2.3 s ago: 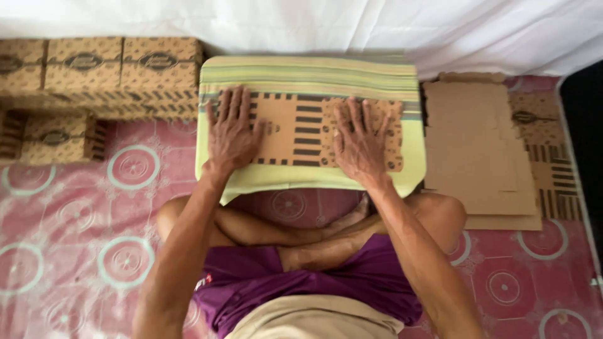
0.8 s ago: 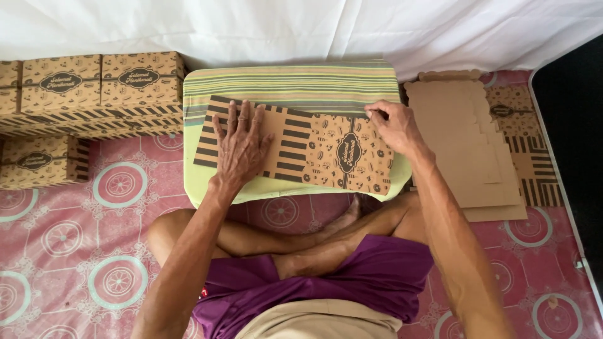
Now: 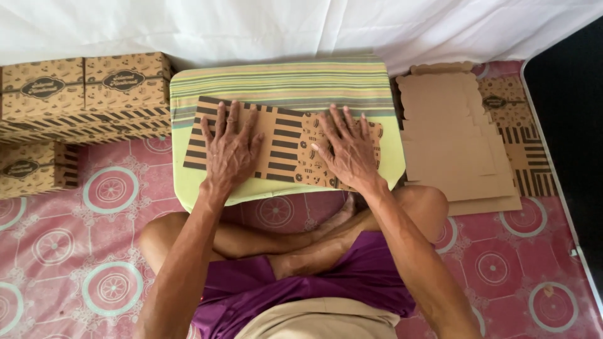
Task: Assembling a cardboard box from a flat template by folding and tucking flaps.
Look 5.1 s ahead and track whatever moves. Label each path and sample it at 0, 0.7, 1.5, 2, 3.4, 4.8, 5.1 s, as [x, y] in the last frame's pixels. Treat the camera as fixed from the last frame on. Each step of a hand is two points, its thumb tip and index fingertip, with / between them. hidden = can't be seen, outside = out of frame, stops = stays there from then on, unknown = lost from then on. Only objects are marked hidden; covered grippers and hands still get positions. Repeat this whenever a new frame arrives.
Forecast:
left hand: [262, 133]/[256, 109] [262, 134]/[256, 111] [260, 132]/[253, 109] [262, 136]/[256, 112] [332, 143]/[334, 117] [243, 112]/[238, 86] [232, 131]/[219, 109]
right hand: [317, 142]/[322, 112] [317, 142]/[330, 114] [362, 138]/[374, 118] [304, 146]/[313, 115] [338, 145]/[339, 116] stops

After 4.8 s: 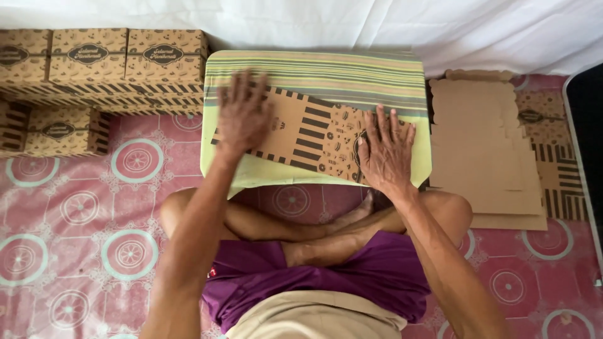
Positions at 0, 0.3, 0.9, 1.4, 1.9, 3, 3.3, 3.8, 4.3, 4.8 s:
left hand: [270, 99]/[268, 73] [257, 118]/[247, 94] [316, 155]/[313, 126] [236, 141]/[226, 113] [337, 126]/[341, 103] [292, 94]/[288, 70] [268, 118]/[262, 95] [326, 123]/[327, 96] [254, 109]/[249, 83] [257, 109]/[248, 82]
right hand: [363, 140]/[368, 111] [363, 142]/[367, 113] [362, 141]/[369, 111] [365, 141]/[369, 113] [364, 141]/[368, 113] [351, 148]/[357, 115] [350, 148]/[357, 114] [357, 147]/[362, 115] [346, 149]/[363, 116] [326, 147]/[336, 114]

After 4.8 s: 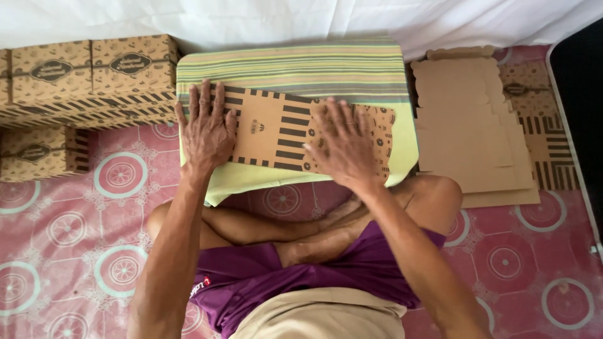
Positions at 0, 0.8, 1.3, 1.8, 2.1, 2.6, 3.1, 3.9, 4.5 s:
left hand: [232, 111]/[220, 83] [231, 112]/[218, 84] [229, 108]/[209, 84] [229, 110]/[210, 87] [229, 112]/[208, 89] [327, 169]/[334, 128] [332, 157]/[345, 135] [331, 163]/[334, 132] [343, 132]/[342, 100]
right hand: [309, 143]/[316, 108] [375, 148]/[392, 111] [373, 172]/[390, 116] [382, 159]/[367, 146] [380, 160]/[366, 144] [383, 160]/[367, 141] [376, 165]/[368, 138] [343, 129]/[353, 99] [350, 129]/[358, 99]

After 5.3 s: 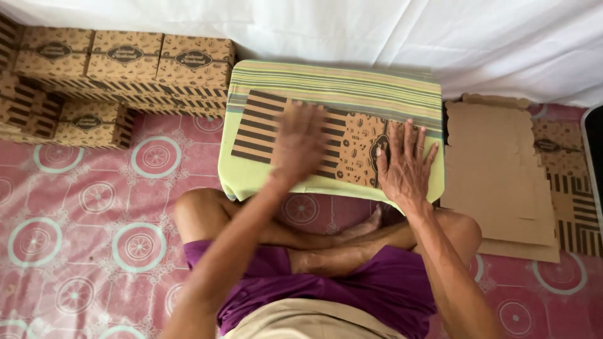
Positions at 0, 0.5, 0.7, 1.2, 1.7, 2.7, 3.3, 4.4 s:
left hand: [323, 131]/[321, 106] [333, 131]/[334, 102] [288, 118]/[286, 91] [338, 137]/[332, 113] [310, 133]/[312, 107] [360, 146]/[364, 121] [279, 125]/[280, 101] [265, 114]/[258, 90]

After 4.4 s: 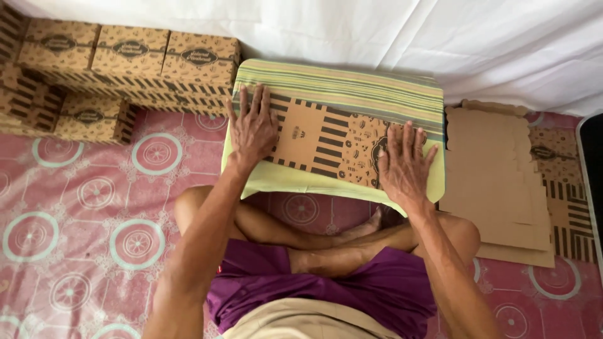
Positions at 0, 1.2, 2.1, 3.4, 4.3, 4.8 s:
printed brown cardboard box template: [331, 142] [335, 140] [342, 127] [327, 114] [323, 150] [323, 151]
left hand: [272, 113]/[266, 89] [272, 109]/[264, 86] [319, 143]/[325, 137] [307, 125]/[303, 78] [299, 168]/[284, 152] [295, 160]/[281, 153]
right hand: [385, 150]/[393, 125] [419, 164]/[446, 135] [416, 163]/[431, 142] [372, 128]/[391, 130] [362, 109]/[380, 112] [371, 112]/[373, 114]

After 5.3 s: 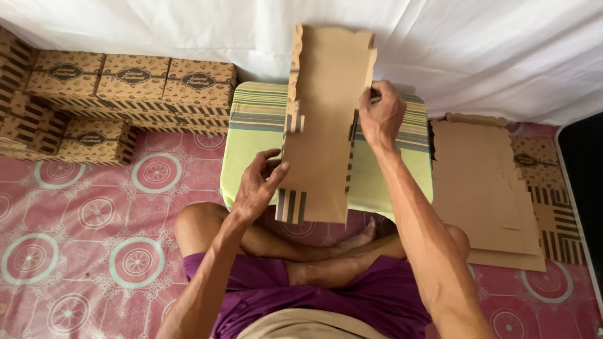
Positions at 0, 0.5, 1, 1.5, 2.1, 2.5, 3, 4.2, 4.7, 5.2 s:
printed brown cardboard box template: [323, 127] [318, 123] [317, 125] [318, 126] [319, 127] [318, 127] [321, 126] [312, 119] stops
left hand: [289, 163]/[279, 151] [288, 149]/[279, 143] [281, 154]/[273, 143] [280, 155]/[273, 145] [272, 156]/[271, 159] [289, 178]/[291, 186] [302, 177]/[295, 187] [291, 185]/[283, 184] [290, 184]/[285, 184] [287, 185]/[282, 180]
right hand: [368, 91]/[367, 91] [323, 136]/[352, 119] [329, 160]/[346, 141] [347, 156]/[354, 142] [358, 165]/[359, 161] [373, 147]/[380, 137] [325, 228]/[339, 214] [304, 175]/[308, 179] stops

